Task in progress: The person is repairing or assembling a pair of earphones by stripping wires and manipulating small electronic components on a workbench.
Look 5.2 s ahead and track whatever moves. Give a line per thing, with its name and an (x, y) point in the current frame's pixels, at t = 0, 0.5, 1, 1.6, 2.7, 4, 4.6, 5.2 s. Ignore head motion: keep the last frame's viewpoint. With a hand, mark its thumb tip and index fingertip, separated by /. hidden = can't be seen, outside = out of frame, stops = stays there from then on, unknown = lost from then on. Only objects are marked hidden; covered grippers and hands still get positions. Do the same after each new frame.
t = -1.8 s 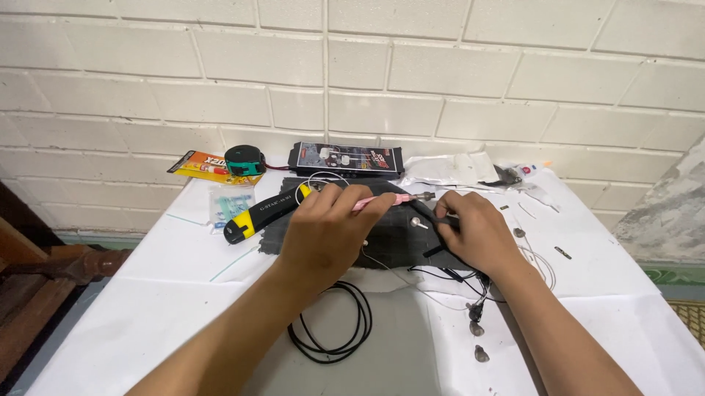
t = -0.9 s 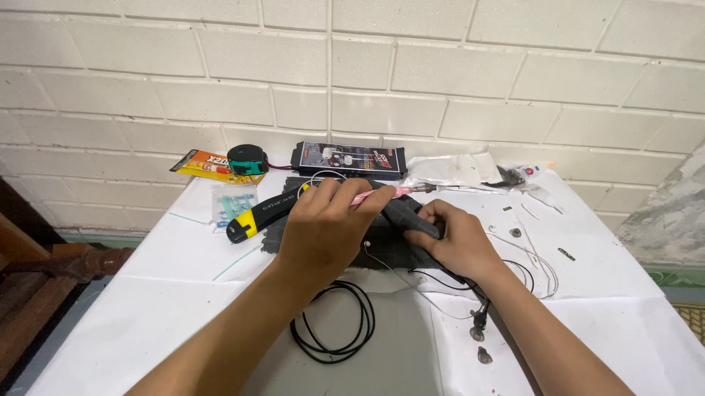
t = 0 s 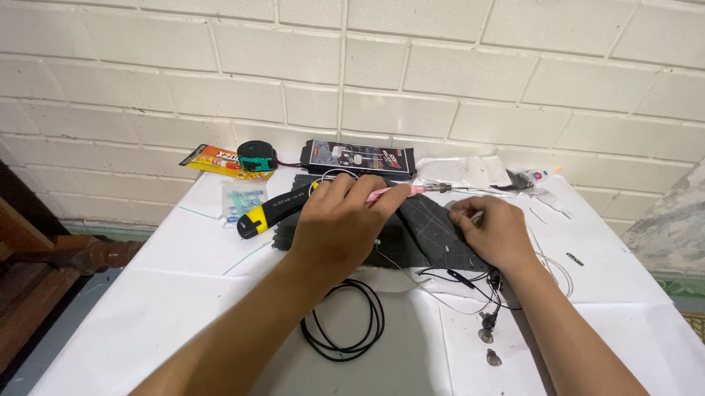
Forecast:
dark gray checked cloth: (394, 225) (393, 227) (396, 227) (393, 225) (406, 218) (395, 214) (408, 211) (418, 211)
thin white earphone wire: (556, 270) (556, 270) (556, 270) (556, 270) (556, 270) (556, 270) (556, 270) (545, 248)
left hand: (388, 200)/(401, 188) (392, 197)/(405, 189) (389, 202)/(403, 189) (390, 199)/(402, 190) (389, 204)/(400, 189) (375, 194)/(396, 184) (371, 196)/(394, 185) (347, 195)/(394, 188)
right hand: (454, 216)/(455, 209) (462, 236)/(452, 225) (457, 239)/(452, 232) (473, 245)/(466, 236) (447, 220)/(443, 204) (414, 235)/(413, 206) (433, 222)/(427, 205) (528, 164)/(533, 164)

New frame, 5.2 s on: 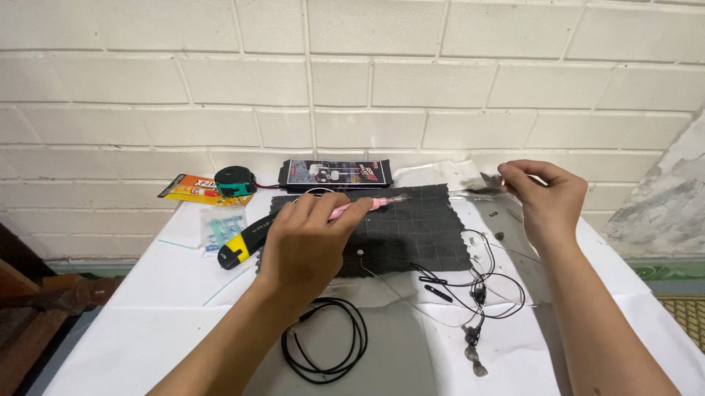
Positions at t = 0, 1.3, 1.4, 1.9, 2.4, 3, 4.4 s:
pink-handled metal tool: (358, 206) (359, 207) (357, 207) (357, 207) (364, 214) (375, 231) (355, 253)
thin white earphone wire: (518, 247) (534, 280) (534, 280) (527, 279) stops
left hand: (320, 214)/(364, 203) (313, 227)/(365, 204) (312, 225)/(365, 205) (320, 220)/(362, 206) (349, 222)/(368, 210) (359, 233)/(370, 221) (326, 266)/(344, 258)
right hand: (496, 167)/(500, 166) (493, 247)/(493, 250) (493, 238)/(487, 238) (485, 219)/(476, 207) (445, 211)/(446, 192) (422, 221)/(419, 210) (534, 215)/(528, 208)

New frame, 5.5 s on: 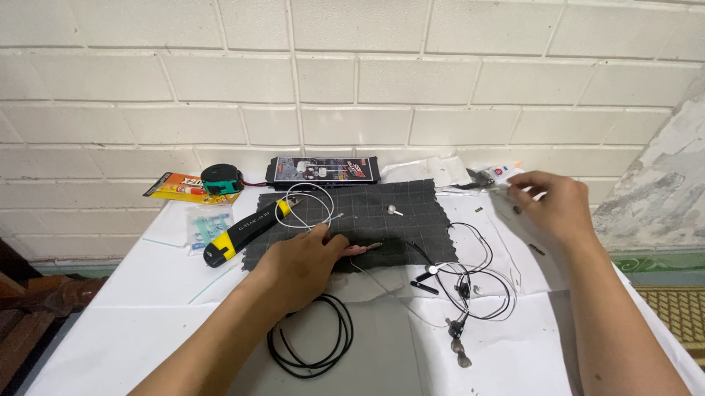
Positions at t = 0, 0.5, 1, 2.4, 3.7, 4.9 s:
pink-handled metal tool: (346, 251) (345, 252) (345, 252) (371, 225) (375, 231) (367, 223)
white oblong remote cover: hidden hidden hidden (408, 204) (397, 215) (399, 218)
left hand: (317, 264)/(336, 253) (319, 266)/(337, 254) (316, 267)/(337, 252) (344, 241)/(368, 224) (349, 248)/(379, 224) (363, 240)/(378, 223)
right hand: (513, 195)/(508, 190) (497, 203)/(499, 200) (506, 205)/(501, 213) (410, 223)/(414, 203) (402, 230)/(406, 208) (404, 230)/(406, 209)

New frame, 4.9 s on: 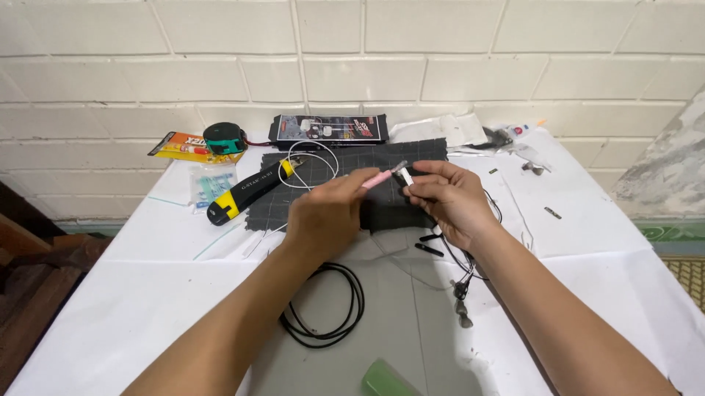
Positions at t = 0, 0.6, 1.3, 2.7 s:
pink-handled metal tool: (372, 181) (375, 186) (377, 192) (354, 213)
white oblong remote cover: (407, 177) (407, 179) (405, 175) (411, 200)
left hand: (367, 198)/(383, 181) (366, 190)/(378, 178) (370, 197)/(382, 186) (472, 316)/(481, 287)
right hand: (410, 189)/(414, 168) (411, 191)/(414, 169) (412, 190)/(414, 168) (435, 199)/(409, 188)

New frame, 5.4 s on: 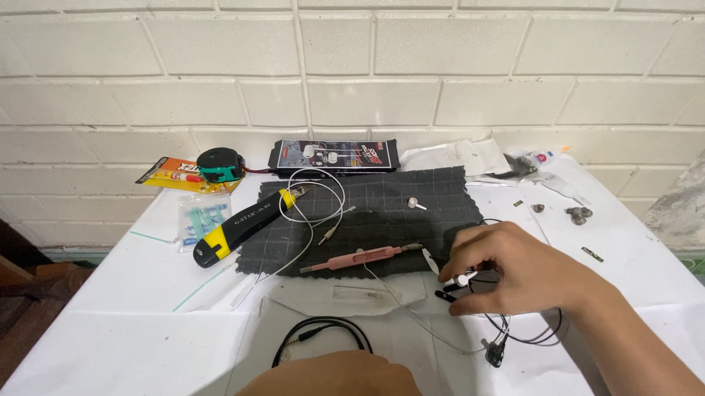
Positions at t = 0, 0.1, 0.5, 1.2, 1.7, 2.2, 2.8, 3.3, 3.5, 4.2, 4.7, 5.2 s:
pink-handled metal tool: (361, 259) (361, 259) (367, 259) (401, 240) (403, 250) (393, 242) (388, 243) (394, 245) (390, 240) (389, 241) (400, 231) (409, 238)
black oblong remote cover: (453, 287) (452, 291) (455, 267) (461, 225) (439, 225) (439, 234) (441, 226) (447, 224) (449, 221) (447, 224) (452, 213) (448, 217)
right hand: (452, 313)/(441, 290) (450, 307)/(443, 299) (451, 261)/(458, 268) (461, 222)/(450, 204) (441, 252)/(431, 211) (435, 267)/(429, 221) (437, 255)/(432, 204) (443, 236)/(432, 213) (446, 232)/(436, 209) (442, 231)/(432, 213) (451, 226)/(446, 200) (447, 240)/(439, 200)

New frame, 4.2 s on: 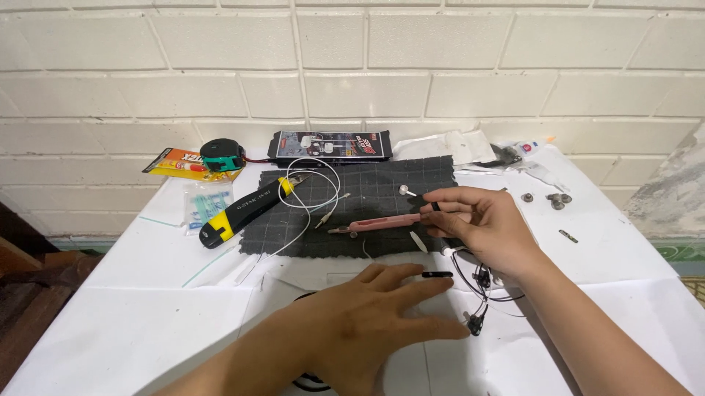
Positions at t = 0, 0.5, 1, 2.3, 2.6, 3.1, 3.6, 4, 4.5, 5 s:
pink-handled metal tool: (382, 223) (392, 213) (400, 219) (378, 210) (380, 212) (376, 203) (379, 216) (375, 212) stops
black oblong remote cover: (435, 207) (440, 197) (435, 200) (411, 187) (410, 187) (418, 195) (416, 191) (418, 194) (414, 195) (411, 193)
left hand: outside/(463, 336) (376, 227)/(388, 202) (376, 232)/(396, 211) (364, 220)/(376, 207) (370, 223)/(378, 206) (369, 214)/(384, 197) (368, 226)/(384, 207) (360, 217)/(370, 230) (355, 213)/(380, 204) (369, 216)/(387, 202)
right hand: (431, 213)/(422, 198) (439, 208)/(435, 185) (435, 220)/(428, 185) (415, 203)/(400, 169) (419, 203)/(403, 172) (418, 212)/(399, 180) (419, 212)/(405, 176) (422, 210)/(406, 175) (414, 214)/(404, 174) (413, 214)/(401, 173)

